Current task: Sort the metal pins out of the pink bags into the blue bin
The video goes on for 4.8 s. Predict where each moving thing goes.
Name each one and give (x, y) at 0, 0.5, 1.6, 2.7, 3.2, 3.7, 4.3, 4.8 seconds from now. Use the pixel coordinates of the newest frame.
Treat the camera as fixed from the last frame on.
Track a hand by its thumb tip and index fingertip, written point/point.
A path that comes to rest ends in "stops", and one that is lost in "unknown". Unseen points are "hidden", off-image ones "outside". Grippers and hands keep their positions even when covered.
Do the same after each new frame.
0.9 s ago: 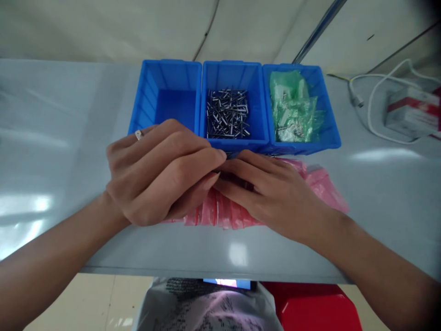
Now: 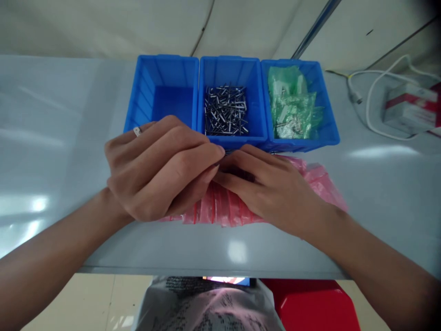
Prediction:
metal pin: hidden hidden hidden hidden hidden (222, 173) (226, 174) (230, 176)
left hand: (200, 164)/(215, 151) (199, 166)/(214, 150) (197, 157)/(213, 152) (182, 129)/(181, 137) (186, 138)/(186, 144) (208, 159)/(207, 159) (212, 163)/(210, 160) (214, 164)/(206, 160)
right hand: (226, 177)/(217, 179) (235, 167)/(222, 176) (256, 161)/(272, 144) (203, 167)/(201, 170) (212, 180)/(205, 175) (238, 182)/(230, 181) (238, 187)/(226, 181) (241, 196)/(220, 190)

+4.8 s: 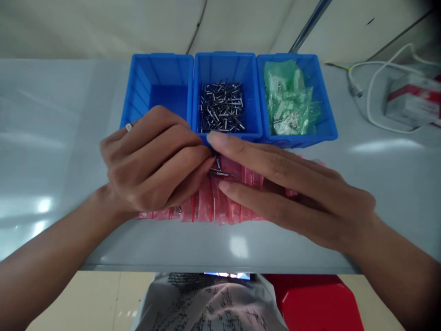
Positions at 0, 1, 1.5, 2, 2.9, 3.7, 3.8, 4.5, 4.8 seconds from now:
metal pin: (225, 174) (231, 164) (233, 166) hidden hidden hidden hidden hidden hidden
left hand: (210, 162)/(202, 158) (199, 166)/(216, 159) (183, 179)/(238, 174) (180, 157)/(193, 157) (190, 169)/(237, 143) (184, 164)/(223, 143) (182, 162)/(227, 139) unknown
right hand: (236, 194)/(215, 188) (241, 165)/(235, 165) (244, 165)/(245, 156) (249, 168)/(229, 177) (246, 163)/(234, 169) (283, 133)/(279, 89) (264, 151)/(242, 130) (228, 171)/(216, 170) (250, 157)/(233, 161)

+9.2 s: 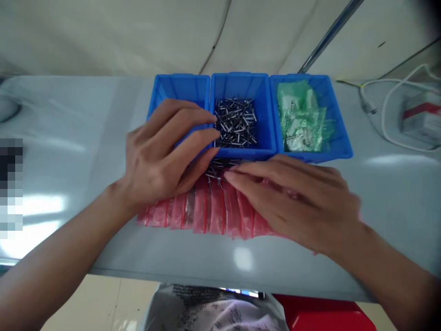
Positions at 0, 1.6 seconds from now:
left hand: (209, 154)/(218, 136) (220, 174)/(218, 167)
right hand: (249, 182)/(232, 179) (253, 168)/(253, 161)

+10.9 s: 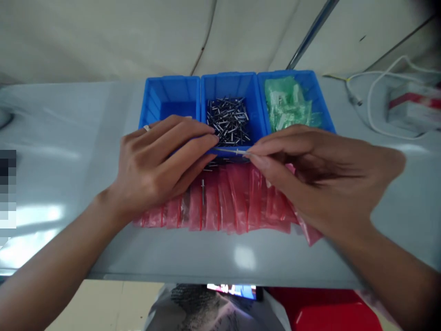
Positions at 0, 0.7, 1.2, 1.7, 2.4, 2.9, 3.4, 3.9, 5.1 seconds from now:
pink zip bag: (310, 225) (310, 225) (334, 200) (322, 197) hidden hidden hidden hidden hidden
left hand: (206, 160)/(218, 147) (199, 149)/(211, 135) (218, 171)/(232, 160) (271, 241)/(281, 224) (271, 222)/(270, 206) (209, 160)/(223, 146) (206, 160)/(220, 149) (206, 159)/(219, 149) (203, 161)/(221, 143)
right hand: (258, 152)/(247, 157) (305, 117)/(313, 74) (328, 232)/(315, 208) (326, 259)/(314, 229) unknown

